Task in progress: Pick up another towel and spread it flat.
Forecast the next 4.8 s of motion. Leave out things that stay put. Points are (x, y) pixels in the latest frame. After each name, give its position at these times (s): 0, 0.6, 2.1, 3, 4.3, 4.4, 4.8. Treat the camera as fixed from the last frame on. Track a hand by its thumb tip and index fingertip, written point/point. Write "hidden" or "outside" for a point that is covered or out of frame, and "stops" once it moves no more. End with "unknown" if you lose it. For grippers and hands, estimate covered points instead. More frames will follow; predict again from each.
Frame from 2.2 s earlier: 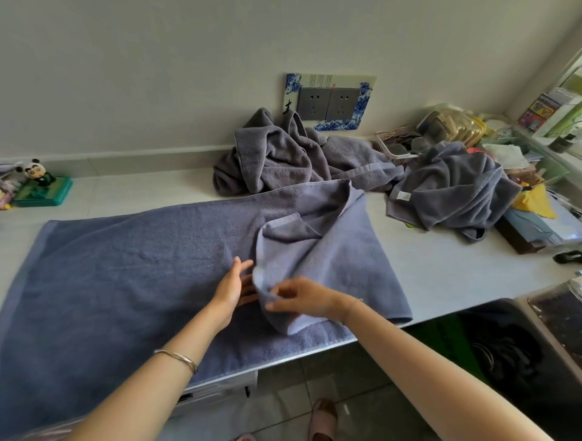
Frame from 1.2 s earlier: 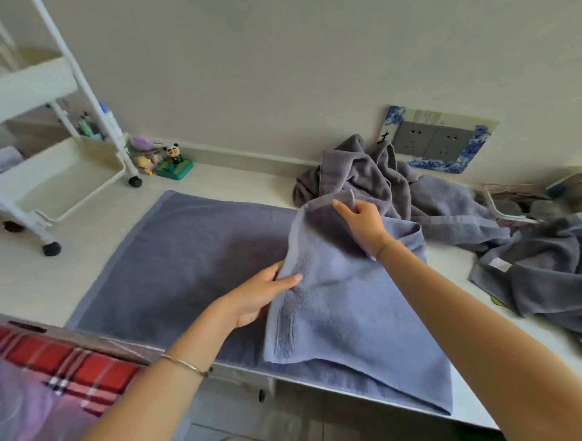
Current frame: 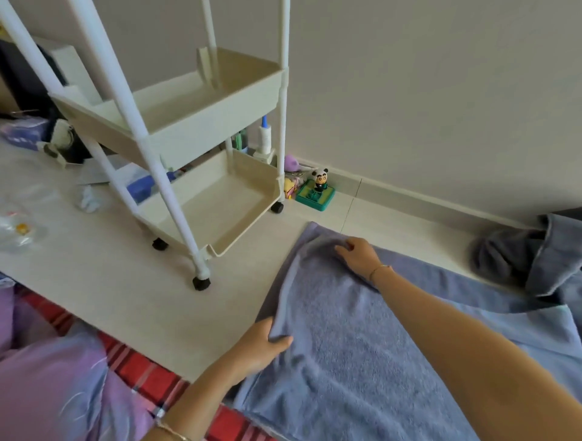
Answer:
gray-purple towel: (391, 355) (349, 332) (377, 351) (373, 366) (385, 341) (383, 343) (377, 339)
left hand: (295, 333)/(295, 331) (255, 310)/(252, 302) (331, 337)/(325, 312) (440, 300)/(430, 279) (449, 311)/(448, 297) (452, 317)/(444, 289) (448, 325)/(439, 302)
right hand: (335, 245)/(343, 255) (325, 213)/(327, 214) (401, 357)/(404, 328) (504, 320)/(493, 318) (487, 325)/(482, 306) (471, 327)/(470, 303) (478, 322)/(470, 300)

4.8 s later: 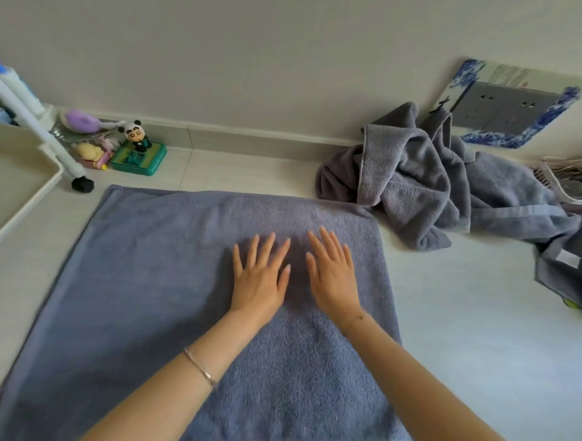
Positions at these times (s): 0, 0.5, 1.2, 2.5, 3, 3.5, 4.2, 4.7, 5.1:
gray-purple towel: (218, 305) (208, 306) (218, 318) (245, 312) (233, 307) (228, 321) (223, 330) (162, 335) (171, 329)
left hand: (287, 266)/(284, 243) (284, 302)/(281, 273) (215, 360)/(214, 315) (160, 212)/(156, 192) (195, 277)/(198, 254) (215, 289)/(211, 263) (216, 351)/(224, 296) (141, 322)/(156, 298) (160, 338)/(154, 310)
right hand: (310, 255)/(310, 233) (375, 360)/(383, 326) (321, 382)/(328, 341) (206, 250)/(214, 225) (210, 244)/(216, 221) (308, 286)/(319, 259) (382, 327)/(386, 326) (187, 280)/(185, 265) (235, 294)/(238, 280)

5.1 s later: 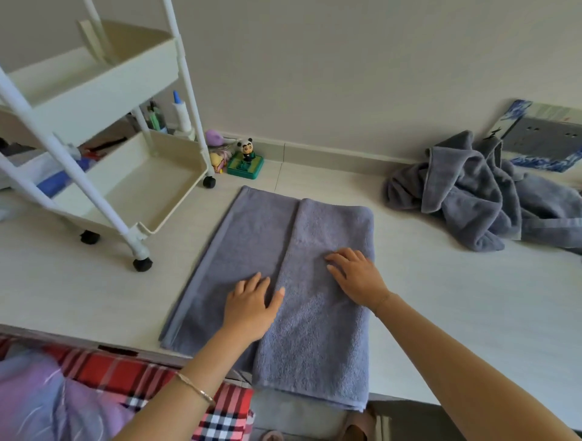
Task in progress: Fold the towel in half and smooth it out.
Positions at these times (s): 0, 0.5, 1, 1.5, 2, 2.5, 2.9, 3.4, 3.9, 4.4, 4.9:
gray-purple towel: (282, 286) (339, 296) (347, 301) (348, 280) (348, 281) (351, 280) (344, 264) (346, 270) (350, 279) (353, 281) (353, 292)
left hand: (281, 287)/(268, 272) (341, 297)/(331, 260) (320, 298)/(316, 293) (305, 242)/(299, 214) (291, 240)/(265, 214) (296, 224)/(290, 223) (278, 209)/(272, 207) (285, 229)/(276, 231) (273, 260)/(268, 259) (266, 284)/(267, 278) (277, 302)/(261, 279)
right hand: (330, 265)/(328, 258) (368, 314)/(383, 324) (401, 300)/(419, 295) (410, 248)/(421, 233) (414, 257)/(426, 254) (417, 241)/(415, 237) (403, 224)/(405, 217) (402, 227)/(414, 231) (431, 262)/(438, 274) (453, 317)/(459, 337) (448, 331)/(464, 321)

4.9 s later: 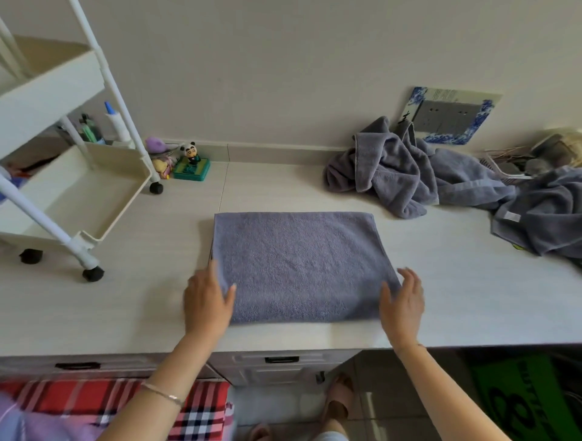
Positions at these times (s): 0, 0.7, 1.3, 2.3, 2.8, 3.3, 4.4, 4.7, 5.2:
gray-purple towel: (300, 266) (297, 270) (301, 268) (258, 265) (268, 268) (294, 277) (294, 278) (298, 276) (294, 273)
left hand: (232, 287)/(215, 268) (276, 297)/(265, 277) (297, 283)/(283, 261) (195, 261)/(217, 258) (239, 272)/(226, 249) (254, 253)/(245, 256) (246, 250)/(240, 261) (247, 256)/(239, 263) (284, 256)/(281, 238)
right hand: (382, 286)/(395, 275) (362, 302)/(370, 280) (370, 261)/(376, 272) (214, 267)/(224, 244) (269, 241)/(273, 234) (319, 252)/(327, 243) (328, 248)/(345, 242) (335, 245)/(343, 240) (295, 257)/(298, 240)

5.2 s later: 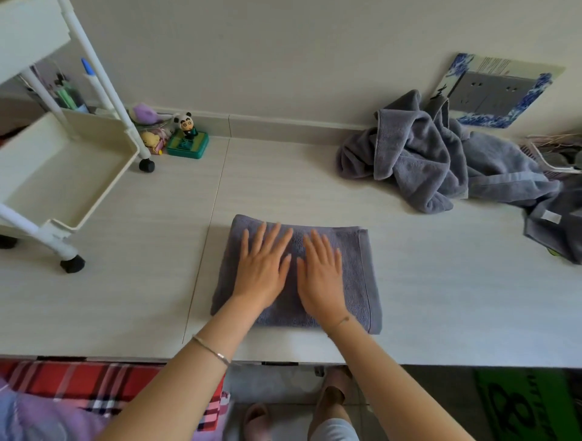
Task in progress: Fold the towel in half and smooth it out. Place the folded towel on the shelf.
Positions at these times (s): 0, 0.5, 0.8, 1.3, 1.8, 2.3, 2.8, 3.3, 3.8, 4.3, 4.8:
gray-purple towel: (297, 275) (300, 278) (298, 278) (291, 284) (159, 69) hidden hidden hidden hidden hidden hidden
left hand: (287, 255)/(285, 232) (270, 246)/(243, 222) (254, 264)/(219, 248) (248, 250)/(242, 263) (64, 28)/(99, 59) unknown
right hand: (300, 258)/(304, 236) (340, 273)/(353, 243) (350, 275)/(381, 260) (337, 266)/(335, 268) (306, 63)/(295, 78) unknown

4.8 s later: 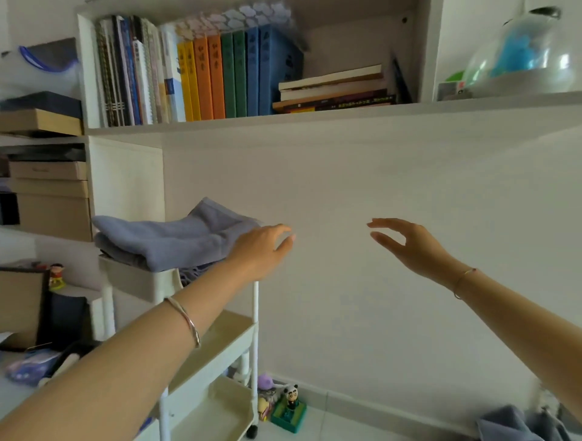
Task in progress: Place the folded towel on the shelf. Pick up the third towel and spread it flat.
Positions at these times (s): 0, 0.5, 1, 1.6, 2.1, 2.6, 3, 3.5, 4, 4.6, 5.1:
gray-purple towel: (518, 426) (518, 426) (518, 426) outside outside outside outside outside outside outside outside
left hand: (292, 233)/(291, 227) (507, 359)/(493, 336) outside/(525, 417) outside (555, 420)/(561, 425) (570, 391)/(568, 404) outside outside outside outside outside
right hand: (373, 233)/(366, 226) outside outside outside outside/(543, 414) outside/(570, 414) outside outside outside outside outside

